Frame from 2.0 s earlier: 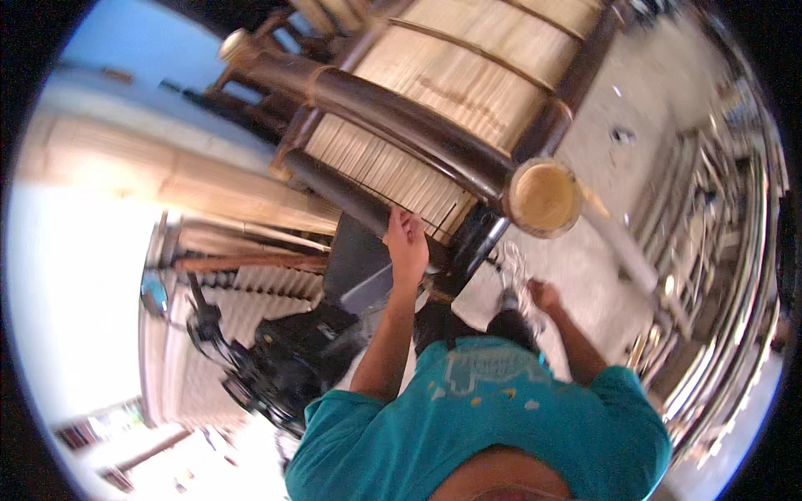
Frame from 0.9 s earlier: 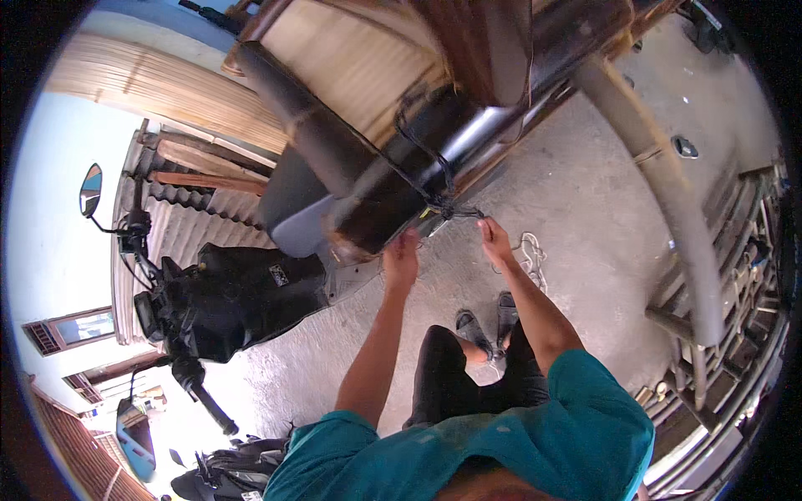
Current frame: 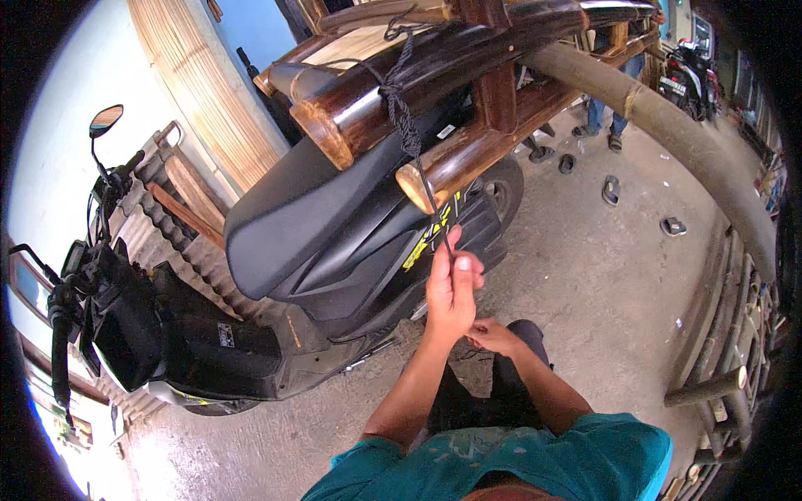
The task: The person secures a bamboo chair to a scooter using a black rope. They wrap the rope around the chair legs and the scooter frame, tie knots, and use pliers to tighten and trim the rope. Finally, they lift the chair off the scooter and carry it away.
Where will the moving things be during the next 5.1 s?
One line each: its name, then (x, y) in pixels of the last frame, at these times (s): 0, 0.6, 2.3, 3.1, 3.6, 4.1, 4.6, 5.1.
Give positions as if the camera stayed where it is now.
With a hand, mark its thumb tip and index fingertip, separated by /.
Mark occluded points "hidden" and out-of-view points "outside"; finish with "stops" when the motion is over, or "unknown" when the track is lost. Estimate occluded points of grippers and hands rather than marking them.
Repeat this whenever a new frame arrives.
black rope: (407, 132) (612, 135) (473, 61) (390, 1) (376, 23) (381, 26) (377, 16) hidden
left hand: (465, 261)/(455, 232) (481, 207)/(454, 154) (296, 26)/(289, 23) (313, 13)/(314, 17) (301, 17)/(304, 22) (312, 18)/(305, 24) outside (358, 33)/(368, 40)
right hand: (466, 327)/(464, 330) outside/(534, 1) unknown

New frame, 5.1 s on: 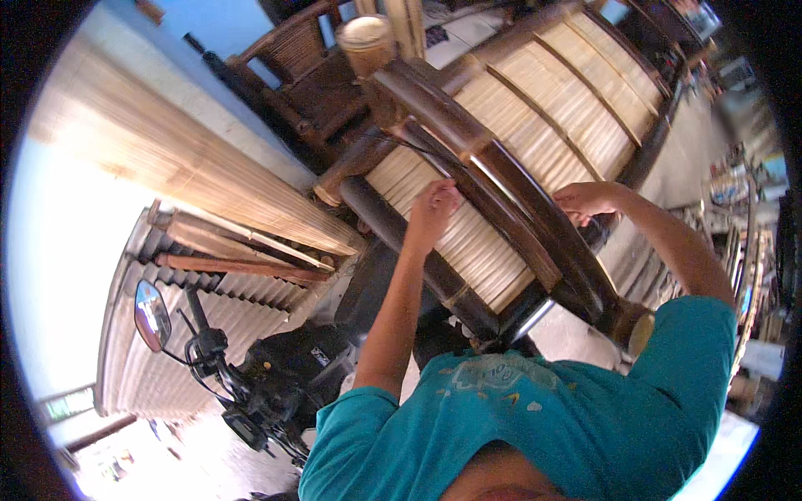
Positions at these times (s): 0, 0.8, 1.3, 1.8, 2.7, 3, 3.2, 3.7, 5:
black rope: hidden hidden (470, 232) (475, 292) (516, 318) (515, 316) (513, 304) (501, 298) (496, 304)
left hand: (453, 192)/(453, 184) (464, 189)/(486, 189) (482, 265)/(480, 268) (466, 307)/(496, 288) (523, 375)/(520, 365) (530, 370)/(529, 361) (532, 367)/(531, 357) (523, 373)/(527, 355) (499, 409)/(498, 399)
right hand: (554, 208)/(555, 214) (522, 205)/(518, 195) (529, 216)/(522, 212) (647, 339)/(635, 294) (590, 426)/(591, 426) (585, 379)/(586, 381) (547, 322)/(544, 321) (418, 136)/(421, 124) (518, 346)/(517, 332)

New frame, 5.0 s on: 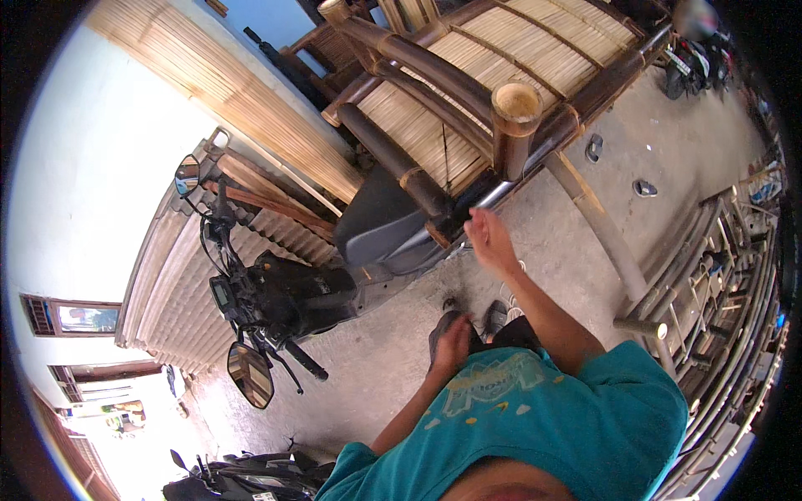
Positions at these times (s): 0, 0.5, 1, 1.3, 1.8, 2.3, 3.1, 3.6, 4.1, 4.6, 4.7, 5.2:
black rope: (449, 188) (482, 201) (467, 207) (458, 201) (381, 178) (435, 179) (497, 187) (502, 211) (485, 197) (475, 173) stops
left hand: (466, 328)/(468, 320) (462, 341)/(458, 339) (520, 386)/(536, 368) (573, 377)/(581, 363) (472, 301)/(469, 293) (438, 257)/(439, 252) (441, 261)/(437, 251) (485, 169)/(483, 151) (492, 173)/(483, 154) (470, 166)/(474, 155) (473, 167)/(476, 156) (476, 168)/(477, 164)
right hand: (467, 225)/(470, 216) (512, 272)/(509, 270) (521, 264)/(518, 259) (524, 252)/(520, 246) (490, 250)/(486, 251) (432, 258)/(431, 259) (518, 267)/(517, 270) (610, 281)/(595, 258) (540, 203)/(532, 187) (503, 176)/(502, 168) stops

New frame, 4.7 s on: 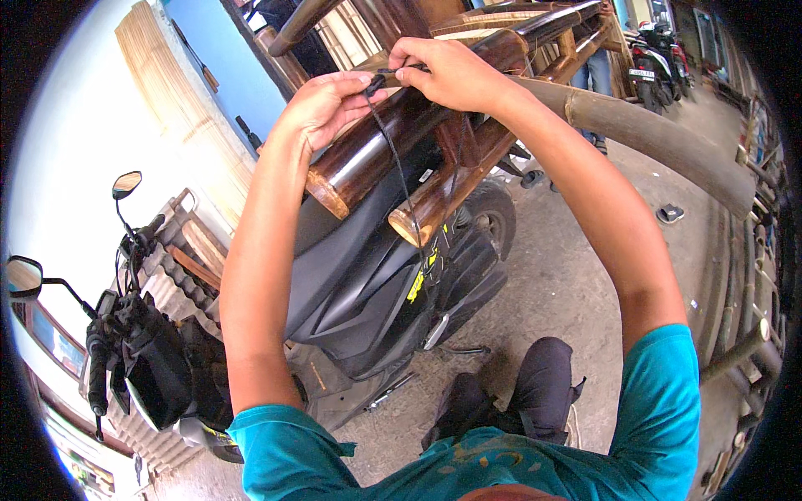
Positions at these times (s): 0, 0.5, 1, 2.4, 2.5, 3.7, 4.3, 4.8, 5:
black rope: (376, 85) (377, 84) (374, 80) (378, 77) (378, 77) (378, 78) (380, 75) (427, 131) (516, 269)
left hand: (365, 78)/(374, 75) (371, 79)/(375, 81) (366, 72)/(368, 80) (365, 71)/(370, 67) (365, 72)/(370, 67) (370, 69)/(374, 69) (363, 52)/(369, 59) (585, 264)/(582, 253) (567, 315)/(564, 308)
right hand: (404, 69)/(400, 59) (402, 71)/(398, 63) (398, 72)/(395, 63) (391, 74)/(385, 68) (391, 73)/(385, 68) (390, 68)/(399, 68) (392, 64)/(391, 74) (465, 135)/(455, 154) (476, 176)/(487, 205)

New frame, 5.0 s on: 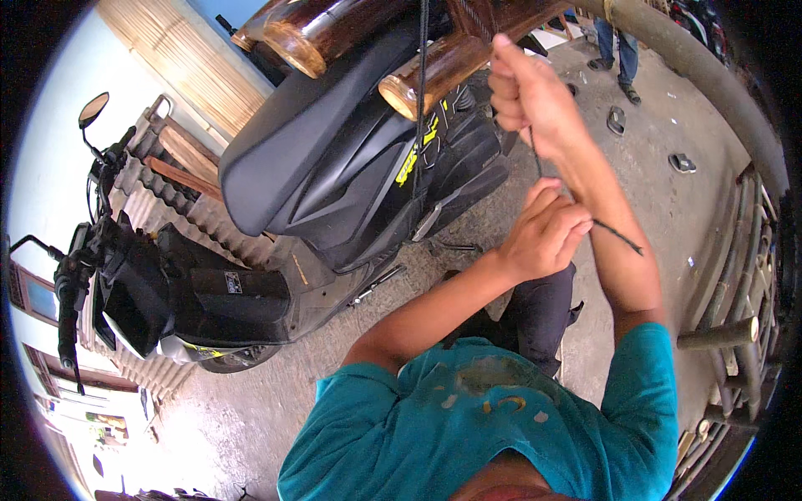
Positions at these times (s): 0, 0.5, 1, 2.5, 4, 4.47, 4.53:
black rope: (536, 157) outside outside outside (403, 11) (402, 9) (398, 6)
left hand: (586, 226)/(585, 217) (360, 41)/(330, 18) (360, 0)/outside (468, 76)/(481, 71) (294, 17)/(293, 3) (305, 23)/(303, 6) (315, 23)/(308, 3)
right hand: (497, 41)/(508, 76) (495, 96)/(490, 122) (496, 185)/(501, 204) (496, 147)/(489, 165) (469, 154)/(467, 174) stops

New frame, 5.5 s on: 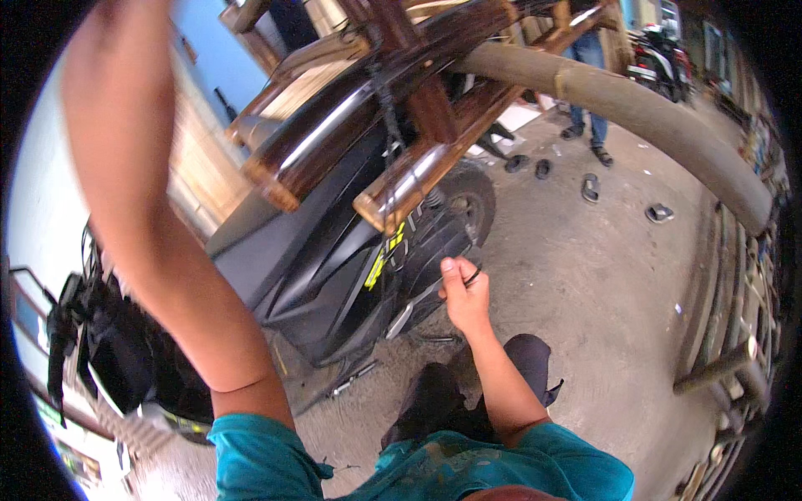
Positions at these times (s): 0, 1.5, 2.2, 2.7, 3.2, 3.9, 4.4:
black rope: (391, 125) (452, 195) (504, 217) (482, 235) (453, 233) (380, 236) (356, 232)
long bamboo chair: (420, 63) (313, 78) (313, 102) (324, 107) (397, 100) (351, 105) (361, 103)
left hand: outside (267, 243)/(285, 214) (265, 260)/(291, 225) (269, 270)/(289, 229) (397, 282)/(385, 272) (350, 302)/(331, 282) (322, 299)/(315, 281)
right hand: (446, 261)/(447, 286) (461, 340)/(465, 359) (463, 335)/(465, 353) (456, 356)/(460, 370) (466, 361)/(470, 378) (450, 321)/(441, 333) (434, 178)/(468, 174)

